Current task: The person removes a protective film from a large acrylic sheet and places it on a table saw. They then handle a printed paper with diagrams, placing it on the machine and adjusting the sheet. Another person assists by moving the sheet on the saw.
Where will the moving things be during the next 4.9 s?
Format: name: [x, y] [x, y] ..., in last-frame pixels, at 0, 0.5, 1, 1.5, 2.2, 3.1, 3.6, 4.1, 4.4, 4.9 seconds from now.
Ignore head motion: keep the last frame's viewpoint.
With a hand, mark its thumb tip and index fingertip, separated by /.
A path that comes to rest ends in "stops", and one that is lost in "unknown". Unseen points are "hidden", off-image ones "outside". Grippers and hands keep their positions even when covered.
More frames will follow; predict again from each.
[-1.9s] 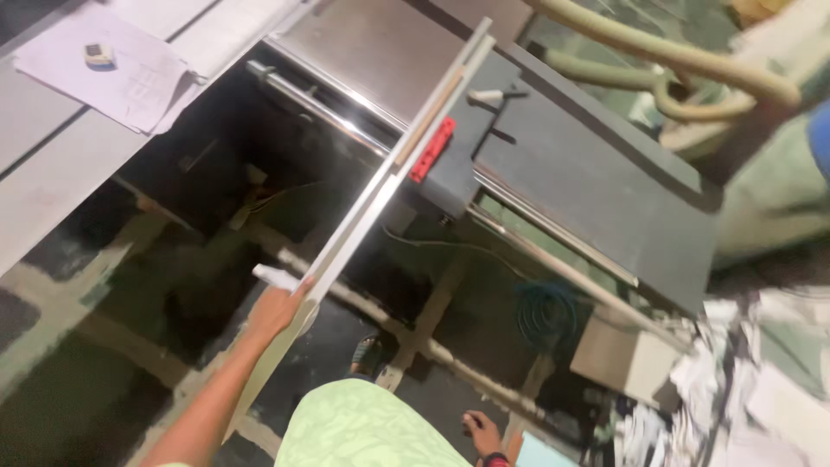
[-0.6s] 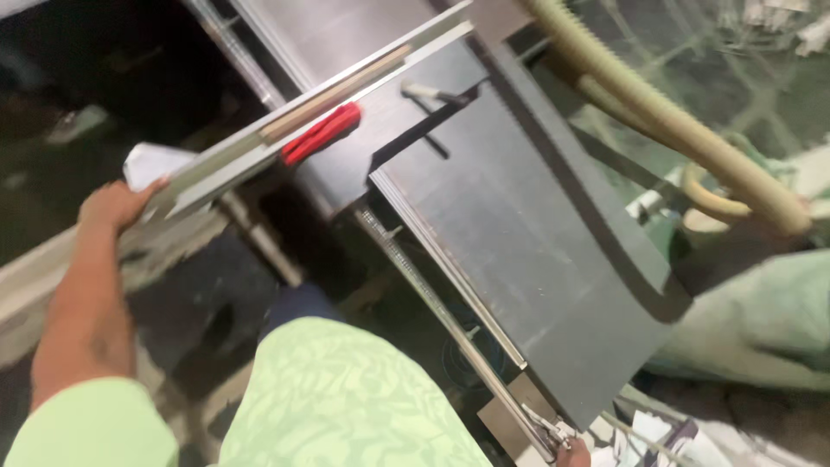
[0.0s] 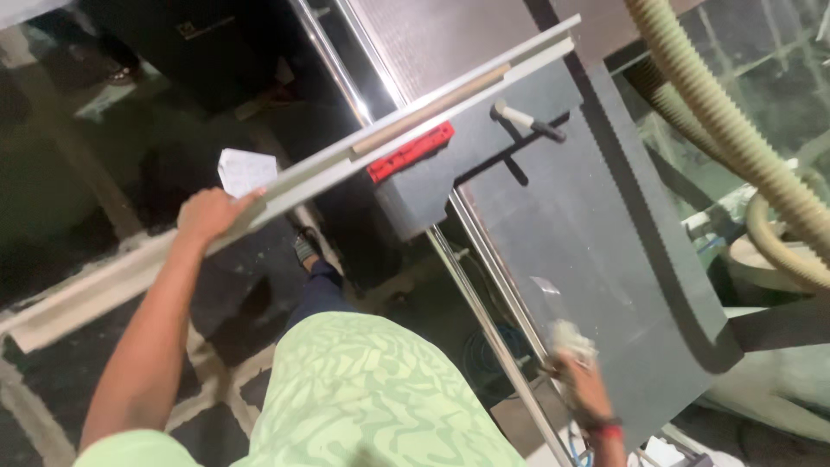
printed white label sheets: [246, 171] [250, 167] [245, 159] [249, 159] [254, 161] [251, 158] [235, 155] [219, 163] [209, 173] [205, 176]
air blow gun: [568, 341] outside outside outside [338, 135] [478, 223] [346, 199] [371, 228] [405, 257] [335, 249]
left hand: [263, 192]/[225, 214] [277, 191]/[243, 215] [275, 187]/[240, 211] [280, 186]/[243, 210] [270, 178]/[261, 203] [265, 173]/[261, 194] [246, 161]/[245, 187] [226, 173]/[227, 200] [215, 186]/[214, 214] [209, 199]/[204, 221]
right hand: [570, 352]/[558, 351] outside outside outside/[476, 11] [322, 153]/[353, 166] [471, 237]/[485, 240] [344, 208]/[354, 209] [368, 240]/[377, 248] [396, 269]/[412, 278] [334, 259]/[349, 268]

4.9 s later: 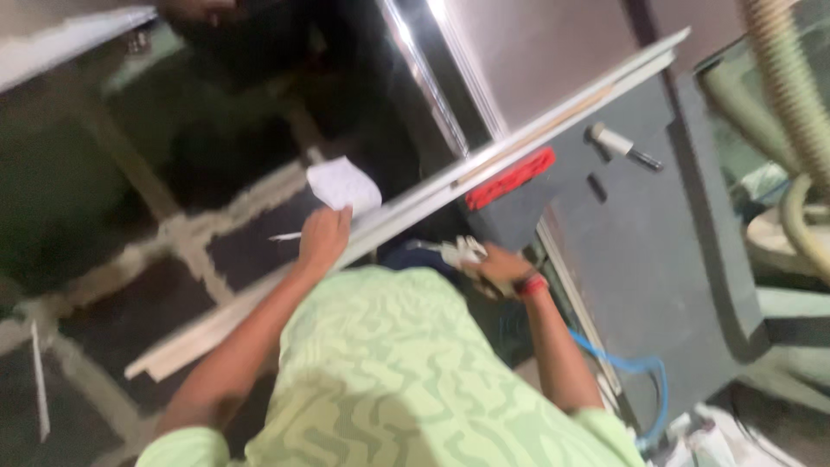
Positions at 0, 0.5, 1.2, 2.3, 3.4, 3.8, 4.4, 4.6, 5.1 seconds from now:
printed white label sheets: [342, 185] [333, 184] [337, 188] [324, 176] [317, 175] [314, 175] [308, 164] [312, 163] [320, 171]
air blow gun: [460, 253] [486, 271] [544, 319] [639, 407] [629, 434] hidden hidden hidden hidden
left hand: [350, 208]/[340, 226] [345, 205]/[340, 226] [350, 207]/[342, 222] [332, 189]/[324, 193] unknown
right hand: [464, 264]/[471, 269] [482, 282]/[488, 289] [537, 336]/[538, 346] [624, 411]/[627, 402] [626, 432]/[637, 427] [654, 447]/[669, 443] [590, 286]/[607, 278] [575, 244]/[616, 246] [568, 230]/[618, 238]

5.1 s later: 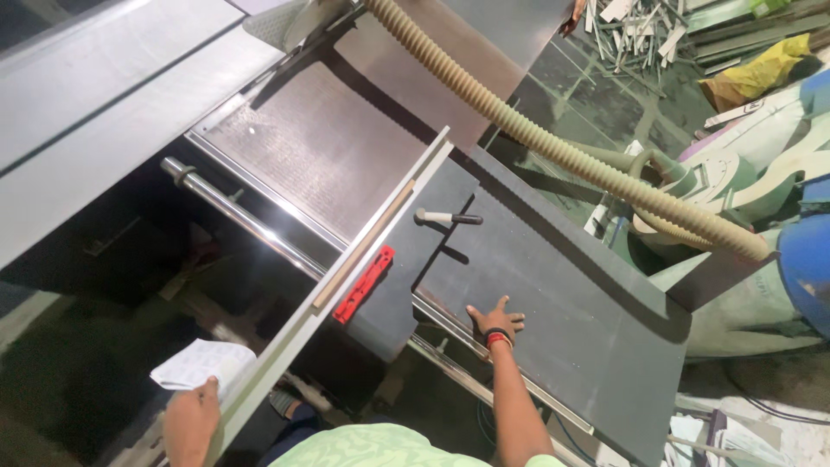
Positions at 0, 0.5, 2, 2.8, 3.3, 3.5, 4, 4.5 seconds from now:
printed white label sheets: [205, 366] [203, 338] [495, 311] [492, 309] [497, 315] [505, 317] [490, 314] [491, 311]
left hand: [213, 377]/[209, 388] [205, 365]/[201, 356] [463, 333]/[462, 302] [470, 358]/[469, 354] [436, 294]/[428, 280] [428, 306]/[442, 282] [477, 367]/[476, 357] [478, 358]/[474, 355]
right hand: [465, 306]/[510, 292] [470, 308]/[515, 291] [514, 312]/[526, 306] [532, 299]/[526, 302] [522, 323]/[523, 312] [525, 326]/[534, 311] [517, 318]/[510, 312] [535, 314]/[519, 308]

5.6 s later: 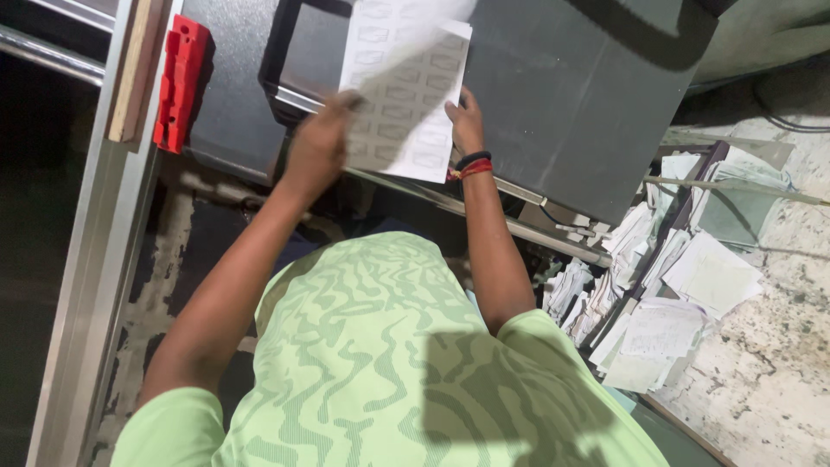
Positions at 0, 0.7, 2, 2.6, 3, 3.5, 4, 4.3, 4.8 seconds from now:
printed white label sheets: [405, 93] [404, 83] [529, 61] [478, 52] [368, 81] [215, 137] [80, 150] outside outside
left hand: [335, 126]/[352, 101] [392, 134]/[387, 134] [230, 97]/[200, 58] [371, 99]/[364, 37] [264, 67]/[290, 41] [163, 161]/[122, 127] [15, 193]/outside outside outside
right hand: [440, 86]/[446, 64] [473, 67]/[439, 77] [603, 100]/[598, 77] [583, 37]/[570, 6] [434, 71]/[439, 38] [290, 132]/[278, 103] [186, 125]/[180, 107] [234, 111]/[238, 97] [254, 64]/[279, 30]

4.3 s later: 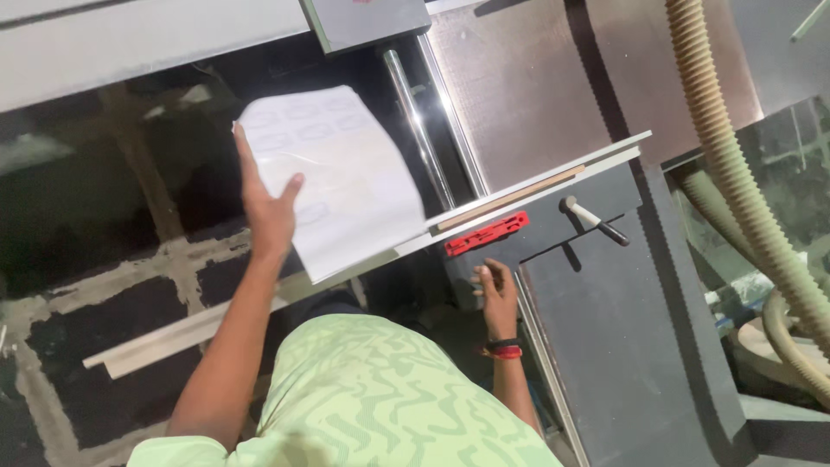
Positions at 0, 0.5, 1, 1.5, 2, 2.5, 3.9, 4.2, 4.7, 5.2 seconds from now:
printed white label sheets: [331, 179] [299, 146] [296, 160] [309, 175] [320, 187] [361, 216] [350, 207] [346, 196] [332, 148] [327, 118]
aluminium saw fence with grey base: [425, 235] [425, 235] [425, 235] [425, 235] [425, 235] [417, 237] [415, 243] [405, 242] [407, 192] [405, 148]
left hand: [302, 180]/[248, 127] [286, 171]/[294, 148] [282, 190]/[290, 169] [294, 201]/[305, 182] [305, 223]/[321, 203] [365, 252]/[357, 241] [373, 260]/[351, 230] [363, 254]/[353, 218] [338, 211]/[339, 168] [334, 174]/[327, 137]
right hand: [484, 270]/[485, 261] [504, 252]/[527, 248] [498, 252]/[524, 250] [496, 252]/[523, 249] [495, 251]/[523, 248] [511, 302]/[503, 302] [502, 268]/[531, 255] [492, 266]/[525, 256] [484, 219]/[513, 213] [470, 189]/[503, 185]

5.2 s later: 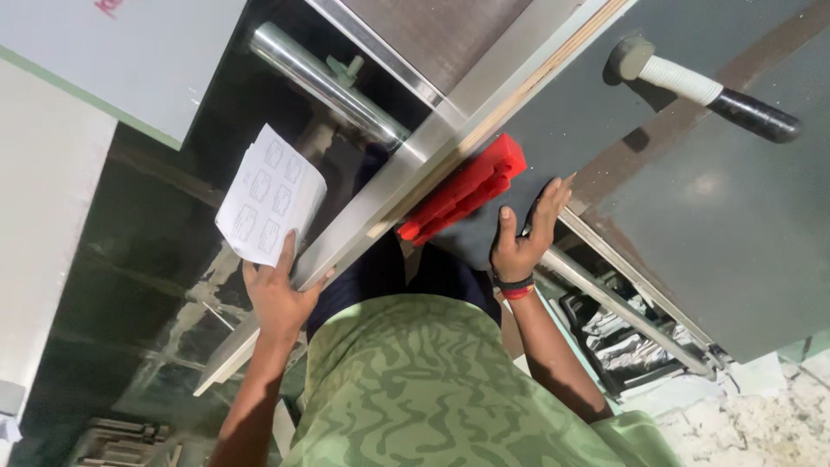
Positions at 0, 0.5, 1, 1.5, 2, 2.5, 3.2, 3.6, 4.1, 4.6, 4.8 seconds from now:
printed white label sheets: [270, 197] [268, 192] [259, 186] [268, 188] [270, 182] [264, 187] [277, 149] [278, 150] [293, 166] [288, 221] [278, 223]
aluminium saw fence with grey base: [389, 201] [382, 191] [366, 179] [359, 172] [354, 166] [348, 166] [341, 166] [342, 163] [352, 173] stops
left hand: [330, 269]/[290, 230] [323, 270]/[285, 228] [307, 266]/[272, 226] [300, 267]/[278, 227] [294, 257]/[279, 220] [291, 263]/[273, 227] [269, 203]/[281, 185] [271, 207]/[285, 184] [280, 203]/[292, 207] [267, 237]/[274, 240] [264, 245]/[271, 241]
right hand: [504, 205]/[556, 178] [499, 201]/[551, 174] [489, 189]/[539, 158] [485, 186]/[536, 154] [480, 183]/[529, 153] [477, 175]/[527, 141] [528, 217]/[557, 155] [537, 215]/[561, 153] [518, 245]/[501, 229] [420, 149]/[424, 141] [423, 146]/[429, 140]

